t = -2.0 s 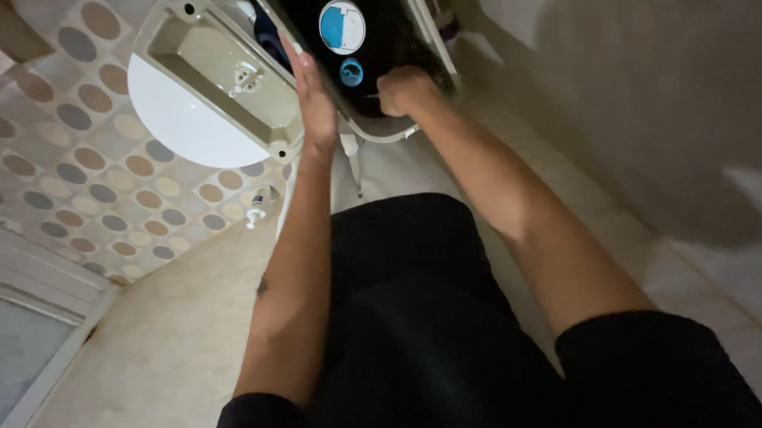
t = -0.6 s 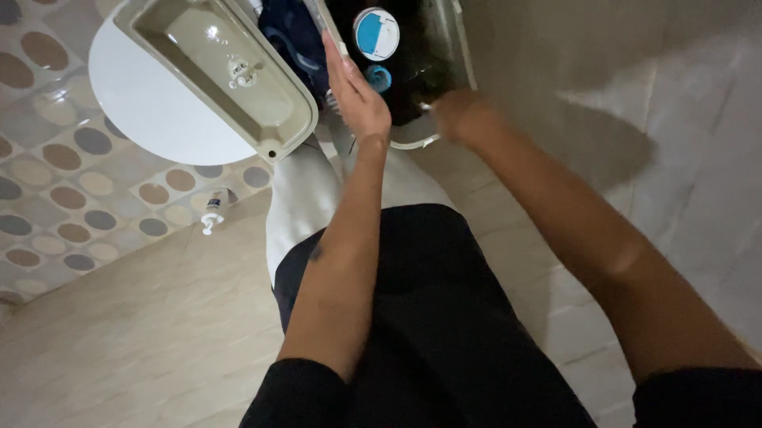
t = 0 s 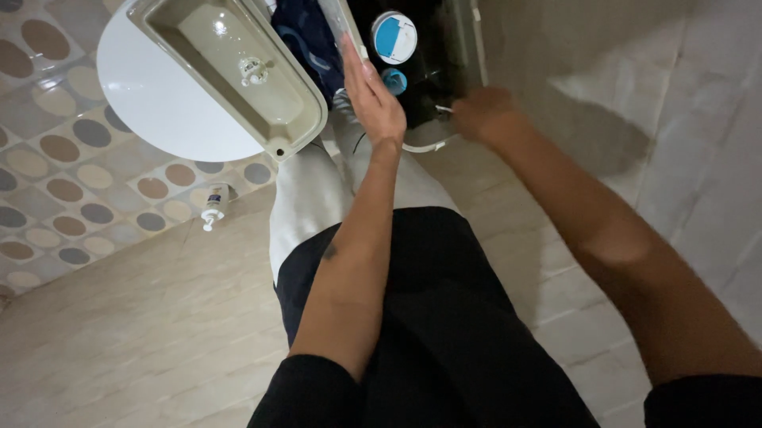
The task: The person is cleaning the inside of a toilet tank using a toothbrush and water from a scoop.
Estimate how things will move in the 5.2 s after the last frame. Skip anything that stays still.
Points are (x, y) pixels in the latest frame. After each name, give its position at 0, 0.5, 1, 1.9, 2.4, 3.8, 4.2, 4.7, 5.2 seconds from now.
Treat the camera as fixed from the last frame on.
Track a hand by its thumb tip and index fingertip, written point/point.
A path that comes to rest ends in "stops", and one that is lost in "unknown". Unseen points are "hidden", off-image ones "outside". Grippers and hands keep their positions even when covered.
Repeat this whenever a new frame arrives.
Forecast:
white and blue toothbrush: (448, 109) (424, 109) (428, 107) (414, 104) hidden hidden hidden hidden hidden
right hand: (455, 130)/(462, 133) (438, 130)/(443, 126) (449, 116)/(449, 115) (435, 117)/(434, 117) (417, 117)/(418, 116) (408, 113)/(403, 110) (409, 116)/(406, 114) (420, 120)/(416, 116) (434, 118)/(430, 109)

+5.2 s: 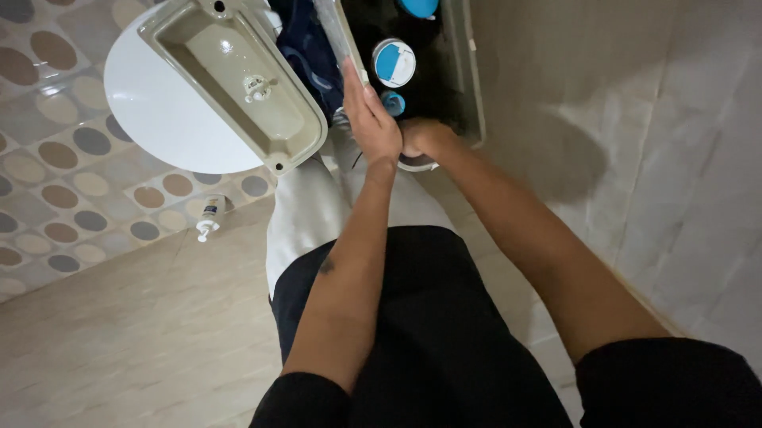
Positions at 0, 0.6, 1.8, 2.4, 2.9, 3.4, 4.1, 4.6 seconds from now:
right hand: (432, 139)/(427, 130) (426, 141)/(428, 138) (429, 151)/(432, 154) (430, 160)/(436, 165) (431, 167)/(428, 168) (398, 160)/(403, 161) (438, 163)/(433, 169) (438, 161)/(433, 156)

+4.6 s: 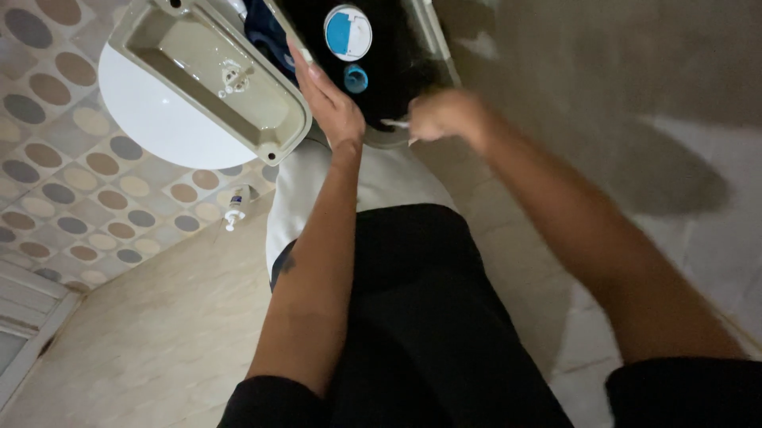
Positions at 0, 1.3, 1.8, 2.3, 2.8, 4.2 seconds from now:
white and blue toothbrush: (401, 124) (415, 102) (394, 106) hidden hidden hidden
left hand: (311, 69)/(290, 41) (312, 71)/(289, 41) (308, 69)/(286, 40) (308, 71)/(286, 42) (304, 83)/(295, 50) (303, 79)/(287, 53)
right hand: (418, 134)/(416, 129) (419, 128)/(420, 124) (411, 119)/(414, 118) (397, 125)/(396, 123) (383, 133)/(383, 138) (374, 120)/(372, 117)

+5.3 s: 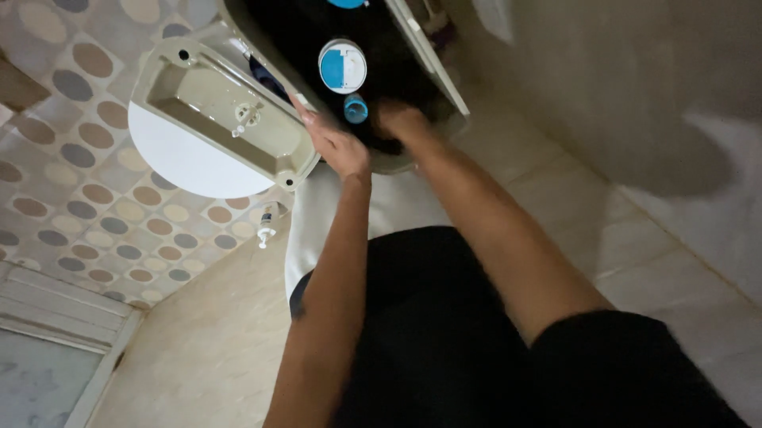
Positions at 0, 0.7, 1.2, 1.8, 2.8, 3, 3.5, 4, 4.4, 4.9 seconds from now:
white and blue toothbrush: hidden (437, 137) (224, 277) outside outside outside hidden outside outside outside
left hand: (308, 117)/(292, 93) (279, 124)/(278, 92) (62, 287)/(90, 251) outside unknown
right hand: (381, 119)/(380, 112) (459, 144)/(458, 151) (243, 293)/(234, 283) outside outside outside unknown

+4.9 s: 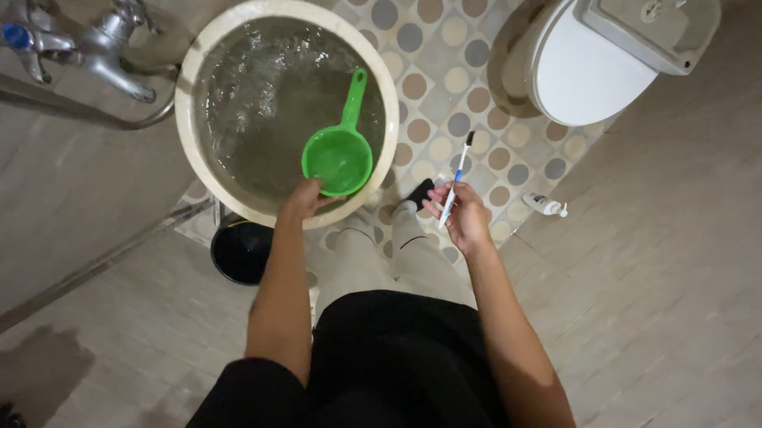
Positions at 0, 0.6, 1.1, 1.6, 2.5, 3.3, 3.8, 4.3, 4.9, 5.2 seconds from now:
white and blue toothbrush: (457, 177) (645, 183) outside outside outside outside outside outside outside (589, 20)
green plastic water scoop: (338, 157) (486, 96) outside outside outside outside outside outside (535, 42) (504, 48)
left hand: (325, 179)/(332, 174) (463, 136)/(457, 117) (704, 11)/outside outside outside outside outside outside (517, 73)/(514, 73) (490, 97)/(452, 90)
right hand: (458, 185)/(449, 186) (641, 191)/(628, 191) outside/(753, 140) outside outside outside outside outside (702, 3)/(690, 15) (592, 27)/(583, 44)

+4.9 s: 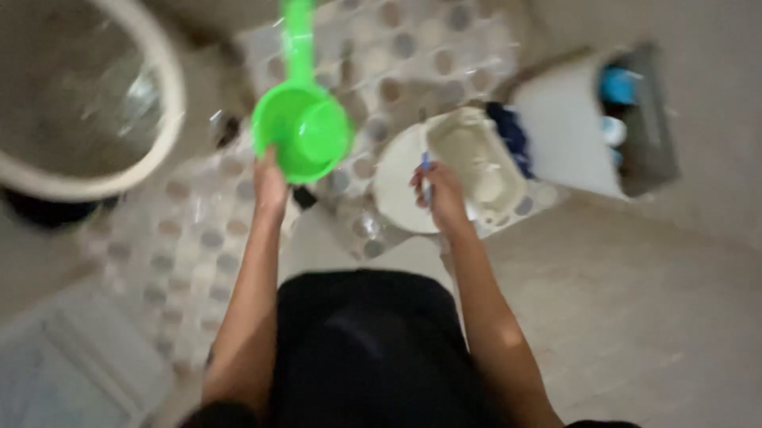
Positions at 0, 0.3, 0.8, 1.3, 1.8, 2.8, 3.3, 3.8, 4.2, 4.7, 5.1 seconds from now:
white and blue toothbrush: (425, 164) (315, 129) (286, 65) (285, 59) (217, 139) (423, 309) (579, 297) (703, 195) (691, 160) (692, 161) (686, 152)
green plastic water scoop: (302, 126) (236, 109) (192, 93) (77, 55) (111, 53) (282, 191) (580, 202) (706, 152) (692, 123) (691, 116) (691, 115)
left hand: (272, 141)/(287, 142) (213, 143)/(186, 119) (134, 106)/(60, 55) (87, 111)/(109, 116) (139, 97)/(135, 93) (274, 234)/(259, 245) (545, 240)/(529, 239) (682, 189)/(662, 177) (681, 157)/(661, 145) (684, 149)/(666, 139) (685, 147)/(670, 137)
right hand: (428, 170)/(421, 175) (316, 136)/(309, 145) (272, 99)/(278, 69) (283, 57)/(273, 73) (216, 144)/(211, 156) (423, 317)/(426, 296) (577, 313)/(576, 297) (704, 203)/(707, 199) (693, 170)/(693, 170) (695, 169)/(696, 170) (689, 161)/(698, 159)

